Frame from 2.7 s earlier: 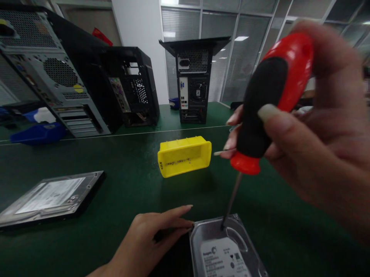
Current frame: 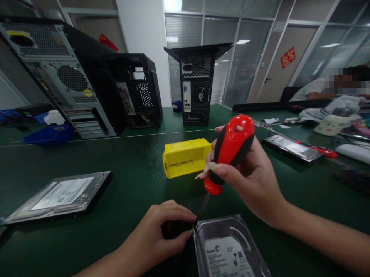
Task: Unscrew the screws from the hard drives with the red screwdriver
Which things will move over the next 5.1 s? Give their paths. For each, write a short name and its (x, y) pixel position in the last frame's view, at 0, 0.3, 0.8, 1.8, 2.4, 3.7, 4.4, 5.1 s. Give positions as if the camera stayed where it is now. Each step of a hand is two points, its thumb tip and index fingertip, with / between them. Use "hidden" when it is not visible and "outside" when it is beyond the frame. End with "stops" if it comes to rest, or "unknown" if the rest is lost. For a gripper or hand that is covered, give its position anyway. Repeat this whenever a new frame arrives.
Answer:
red and black screwdriver: (223, 163) (224, 161) (222, 161) (230, 162) (228, 159) (229, 161) (233, 163) (229, 160)
left hand: (191, 232)/(201, 223) (192, 233)/(201, 226) (191, 233)/(201, 226) (198, 229)/(197, 222) (193, 229)/(197, 224) stops
right hand: (208, 166)/(222, 138) (209, 158)/(222, 138) (222, 150)/(216, 122) (213, 169)/(226, 133) (212, 161)/(223, 129) (213, 165)/(225, 129) (232, 150)/(227, 134) (237, 144)/(222, 131)

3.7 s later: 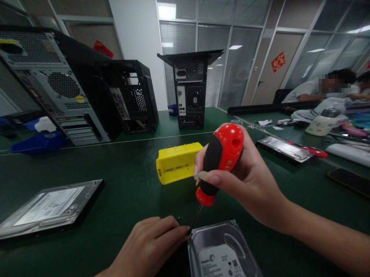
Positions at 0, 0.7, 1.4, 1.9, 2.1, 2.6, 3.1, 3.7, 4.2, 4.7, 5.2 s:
red and black screwdriver: (214, 170) (216, 173) (213, 170) (216, 169) (216, 169) (214, 167) (215, 166) (223, 159) (219, 165) (217, 169) (216, 171)
left hand: (186, 238)/(190, 232) (185, 240)/(189, 232) (184, 239)/(188, 233) (183, 240)/(188, 234) (186, 240)/(189, 233) (185, 240)/(189, 233) (182, 240)/(188, 234) (182, 241)/(191, 230) (183, 250)/(191, 235) (187, 232)/(190, 234) (186, 229)/(186, 234)
right hand: (197, 175)/(212, 137) (214, 160)/(212, 143) (219, 154)/(207, 140) (218, 157)/(210, 136) (222, 148)/(209, 135) (212, 156)/(222, 125) (219, 148)/(222, 130) (232, 131)/(236, 121) (213, 149)/(226, 131) (206, 159)/(220, 136) (203, 161)/(218, 137)

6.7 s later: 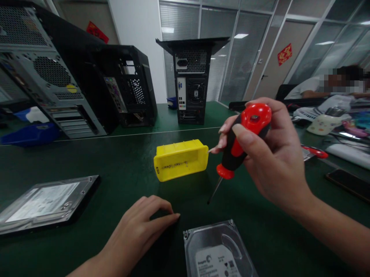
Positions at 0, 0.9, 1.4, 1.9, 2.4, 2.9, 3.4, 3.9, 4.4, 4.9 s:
red and black screwdriver: (236, 148) (331, 177) (361, 208) (326, 191) (328, 199) (351, 189) (355, 172) (342, 174) (335, 187) (330, 186)
small metal screw: (178, 216) (216, 222) (239, 225) (239, 225) (238, 225) (244, 225) (250, 224) (249, 223) (238, 222) (237, 225)
left hand: (167, 218)/(180, 216) (234, 210)/(227, 215) (234, 224)/(242, 224) (236, 227)/(242, 226) (231, 224)/(239, 225) (238, 217)/(245, 214) (242, 222)/(253, 224) (247, 223)/(251, 227) (240, 226)/(236, 223) (239, 229)/(240, 227)
right hand: (233, 132)/(250, 111) (331, 158)/(363, 137) outside (335, 190)/(366, 156) (324, 202)/outside (346, 186)/outside (357, 157)/outside (339, 164)/outside (337, 179)/outside (327, 181)/(362, 152)

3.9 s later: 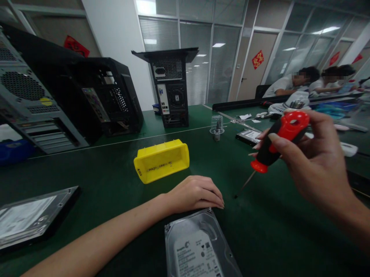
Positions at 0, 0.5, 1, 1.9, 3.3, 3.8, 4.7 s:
red and black screwdriver: (272, 148) (265, 158) (262, 158) (262, 160) (272, 163) (263, 164) (254, 162)
small metal screw: (223, 207) (212, 207) (211, 209) (213, 209) (212, 208) stops
left hand: (220, 207)/(225, 210) (213, 209)/(210, 208) (212, 211)/(213, 210) (212, 210)/(220, 212) (208, 210)/(216, 212) stops
right hand: (268, 140)/(288, 117) (264, 151)/(281, 122) (259, 154)/(277, 128) (260, 158)/(280, 126) (270, 165)/(300, 127) (266, 165)/(296, 129) (254, 160)/(286, 126)

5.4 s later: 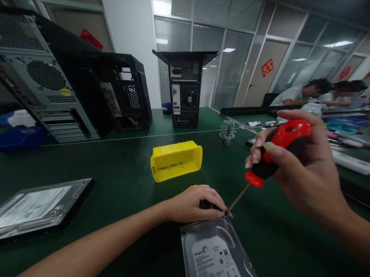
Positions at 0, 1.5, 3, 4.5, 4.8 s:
red and black screwdriver: (268, 159) (271, 160) (280, 158) (284, 160) (281, 158)
left hand: (224, 216)/(233, 219) (225, 216)/(232, 220) (227, 219)/(237, 212) (227, 216)/(239, 207) (226, 216)/(238, 207)
right hand: (265, 149)/(282, 115) (270, 157)/(275, 123) (284, 147)/(284, 114) (288, 151)/(297, 113) (287, 153)/(293, 112)

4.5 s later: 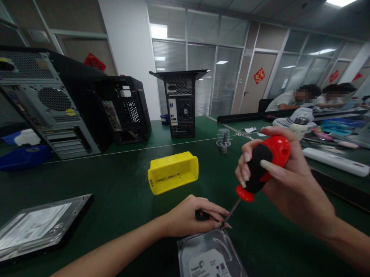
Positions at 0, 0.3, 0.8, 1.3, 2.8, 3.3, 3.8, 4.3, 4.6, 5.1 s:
red and black screwdriver: (257, 172) (255, 170) (255, 171) (257, 173) (255, 173) (257, 175) (255, 172) (256, 174) (257, 173) (275, 157)
right hand: (260, 164)/(263, 131) (260, 166)/(261, 130) (256, 168)/(258, 138) (258, 172)/(268, 138) (261, 171)/(256, 133) (250, 178)/(268, 142) (261, 173)/(261, 134) (248, 178)/(263, 140) (251, 178)/(267, 140) (285, 134)/(292, 114)

